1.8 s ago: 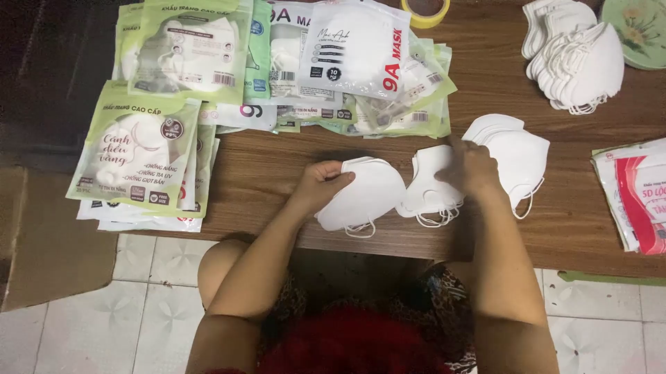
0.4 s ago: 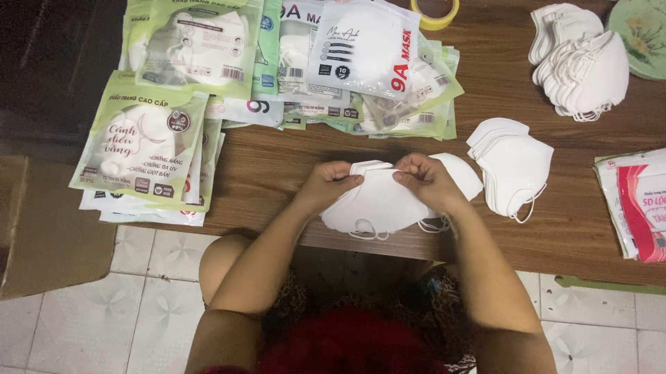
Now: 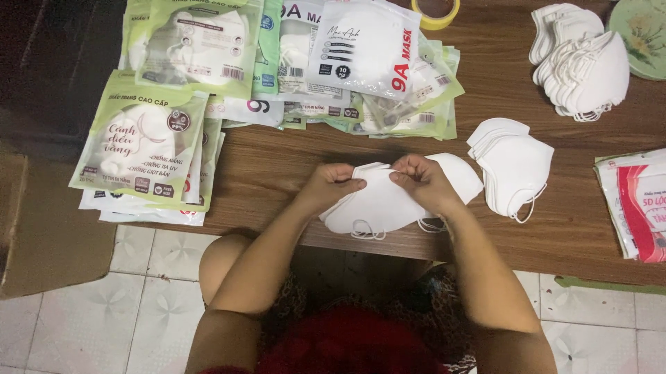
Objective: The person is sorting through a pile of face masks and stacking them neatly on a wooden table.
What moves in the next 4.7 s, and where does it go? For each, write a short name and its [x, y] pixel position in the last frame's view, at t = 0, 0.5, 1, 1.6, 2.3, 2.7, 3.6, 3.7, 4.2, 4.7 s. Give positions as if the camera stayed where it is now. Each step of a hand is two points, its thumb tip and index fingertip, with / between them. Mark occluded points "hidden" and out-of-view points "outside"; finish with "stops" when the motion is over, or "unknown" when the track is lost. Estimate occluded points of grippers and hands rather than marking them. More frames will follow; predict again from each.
white face mask: [456, 177] [435, 188] [434, 188] [446, 193] [386, 194] [380, 197] hidden hidden hidden hidden
white face mask: hidden hidden hidden hidden [460, 175] [460, 175] [453, 187] [458, 187] [464, 185] [469, 177]
left hand: [367, 184]/[366, 179] [363, 176]/[362, 171] [362, 175]/[363, 172] [357, 171]/[359, 167] [363, 177]/[364, 172] [367, 182]/[366, 175] [360, 174]/[360, 168] stops
right hand: [393, 176]/[394, 174] [446, 174]/[455, 156] [450, 177]/[460, 154] [463, 182]/[462, 178] [404, 179]/[404, 177] [395, 179]/[396, 178] [464, 182]/[474, 146] [470, 180]/[479, 146] [475, 179]/[485, 159] [490, 167]/[497, 151]

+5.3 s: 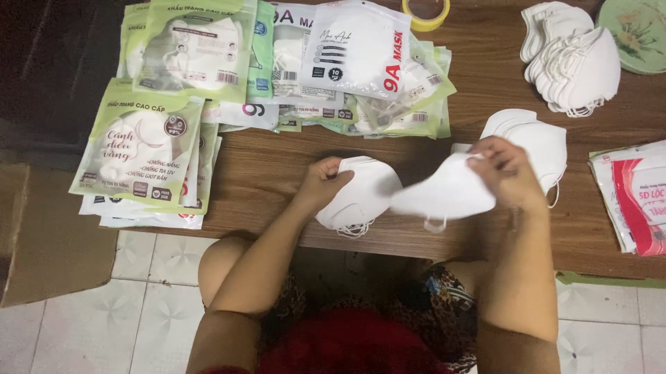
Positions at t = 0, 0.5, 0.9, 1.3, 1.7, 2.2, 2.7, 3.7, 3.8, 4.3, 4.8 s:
stack of white face masks: [359, 192] [365, 198] [365, 202] [365, 203] [375, 164] [367, 165] [366, 168] [361, 179] stops
white face mask: [445, 191] [377, 200] [369, 204] hidden hidden hidden hidden hidden hidden hidden hidden
left hand: [352, 173]/[355, 168] [360, 179]/[359, 172] [362, 184]/[361, 174] [365, 187]/[361, 166] [352, 183]/[336, 154] [357, 189]/[339, 148] [359, 192]/[344, 151] [348, 169]/[355, 160] stops
right hand: [466, 162]/[468, 156] [386, 175]/[387, 170] [379, 179]/[378, 174] [371, 202]/[372, 182] [387, 169]/[400, 156] [377, 190]/[394, 151] [374, 191]/[384, 167] [404, 180]/[395, 154] [406, 178]/[399, 153] [405, 181]/[401, 163] [406, 184]/[403, 165]

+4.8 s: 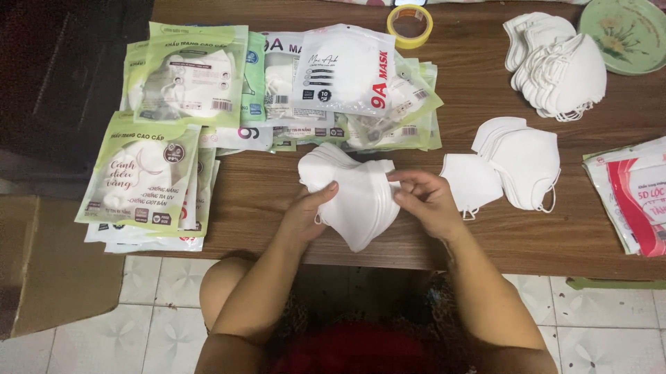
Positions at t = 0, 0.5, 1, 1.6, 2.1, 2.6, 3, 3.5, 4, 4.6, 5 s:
stack of white face masks: [353, 194] [353, 195] [352, 195] [352, 195] [352, 195] [353, 196] [353, 196] [353, 196] [352, 196] [359, 196] [333, 183]
left hand: [338, 185]/[346, 172] [337, 186]/[344, 172] [336, 185]/[343, 171] [337, 185]/[345, 171] [339, 186]/[345, 171] [341, 187]/[346, 172] [340, 187]/[345, 170] [340, 187]/[345, 171] [340, 187]/[346, 173] [351, 204]/[351, 190] [338, 183]/[316, 169]
right hand: [395, 196]/[392, 178] [397, 192]/[393, 180] [390, 194]/[389, 167] [392, 196]/[390, 175] [391, 197]/[388, 175] [390, 196]/[386, 180] [390, 192]/[385, 176] [387, 195]/[386, 174] [386, 199]/[382, 183] [375, 206]/[370, 186] [508, 160]/[517, 140]

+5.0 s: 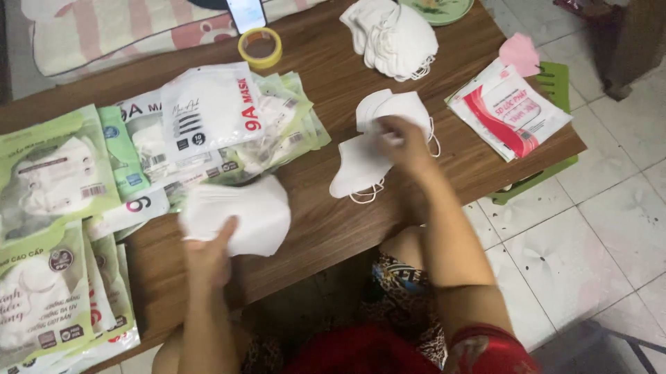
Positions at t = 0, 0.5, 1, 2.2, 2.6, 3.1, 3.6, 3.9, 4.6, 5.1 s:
stack of white face masks: [237, 216] [187, 215] [151, 236] [264, 228] [307, 214] [283, 243] [280, 245] [278, 247] [277, 251] [284, 248]
red and white 5D mask bag: [509, 110] [515, 117] [496, 121] [194, 265] [224, 251] [207, 262] [205, 257] [204, 253] [205, 246] [221, 240]
left hand: [241, 215]/[217, 210] [168, 221]/[172, 202] [129, 250]/[135, 223] [248, 242]/[243, 229] [263, 265]/[254, 247] [245, 248]/[245, 246] [243, 248]/[245, 246] [242, 248]/[245, 246] [236, 247]/[238, 244] [262, 244]/[262, 243]
right hand: [377, 137]/[378, 118] [514, 144]/[557, 153] [498, 126]/[494, 124] [279, 234]/[282, 209] [319, 223]/[320, 203] [295, 240]/[296, 224] [291, 240]/[288, 225] [287, 242]/[284, 227] [295, 243]/[285, 232] [282, 246]/[284, 229]

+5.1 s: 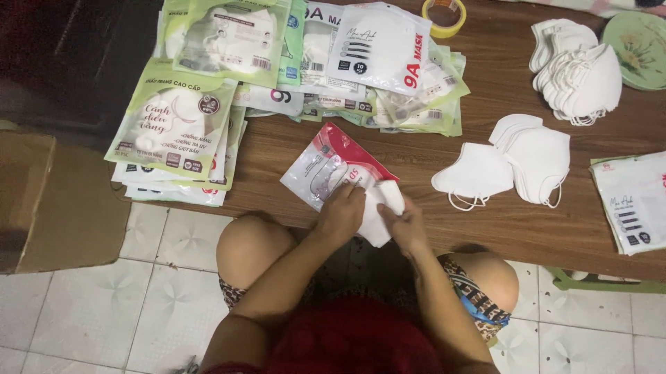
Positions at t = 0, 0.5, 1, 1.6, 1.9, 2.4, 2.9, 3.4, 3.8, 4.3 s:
stack of white face masks: [377, 208] [370, 200] [363, 198] [359, 200] [355, 195] hidden hidden hidden hidden hidden
red and white 5D mask bag: [333, 170] [333, 177] [323, 178] [321, 186] [332, 180] [338, 173] [347, 196] [343, 49] [331, 53] [326, 49]
white face mask: [475, 171] [475, 171] [475, 171] [475, 171] [475, 171] [475, 171] [475, 171] [475, 171] [467, 172] [405, 177]
left hand: [363, 193]/[361, 192] [369, 196]/[367, 195] [362, 195]/[364, 194] [360, 188]/[360, 184] [361, 195]/[363, 193] [374, 212]/[371, 206] [340, 206]/[332, 185] [314, 94]/[340, 66] [320, 92]/[352, 58] [366, 146]/[369, 130]
right hand: [378, 205]/[384, 191] [373, 200]/[379, 190] [360, 201]/[360, 188] [361, 209]/[360, 199] [360, 202]/[359, 193] [368, 199]/[361, 195] [377, 190]/[365, 187] [452, 150]/[452, 143] [477, 165]/[484, 152] [415, 180]/[421, 161]

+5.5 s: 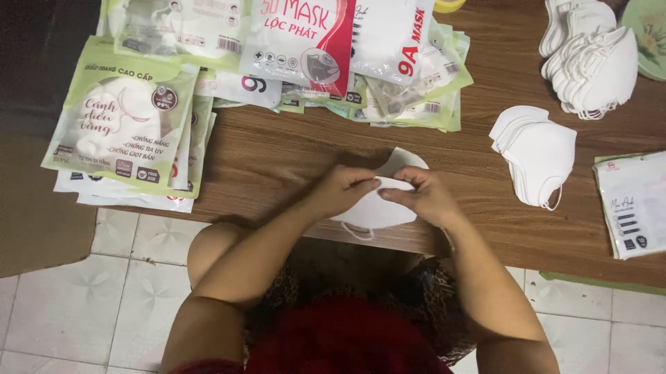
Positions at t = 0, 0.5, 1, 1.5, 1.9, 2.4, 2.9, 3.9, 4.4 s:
pile of white face masks: [536, 153] [536, 153] [536, 153] [536, 153] [536, 153] [498, 167] [478, 185] [494, 183] [494, 183]
white face mask: [375, 206] [346, 168] [362, 185] [369, 190] [362, 182] stops
white face mask: [403, 163] [398, 185] [382, 210] [374, 204] [367, 183] stops
white face mask: hidden hidden hidden hidden hidden hidden [473, 194] [470, 193] [416, 212]
left hand: [375, 184]/[384, 178] [335, 148]/[344, 149] [358, 170]/[365, 168] [366, 180]/[372, 177] [357, 170]/[362, 165] [354, 167]/[359, 165] [358, 168]/[362, 169] stops
right hand: [382, 195]/[389, 187] [402, 176]/[415, 160] [385, 198]/[387, 189] [377, 192]/[380, 183] [436, 153]/[439, 148] [485, 171]/[485, 158] [479, 173]/[494, 156] [482, 177]/[489, 163] [430, 180]/[432, 171]

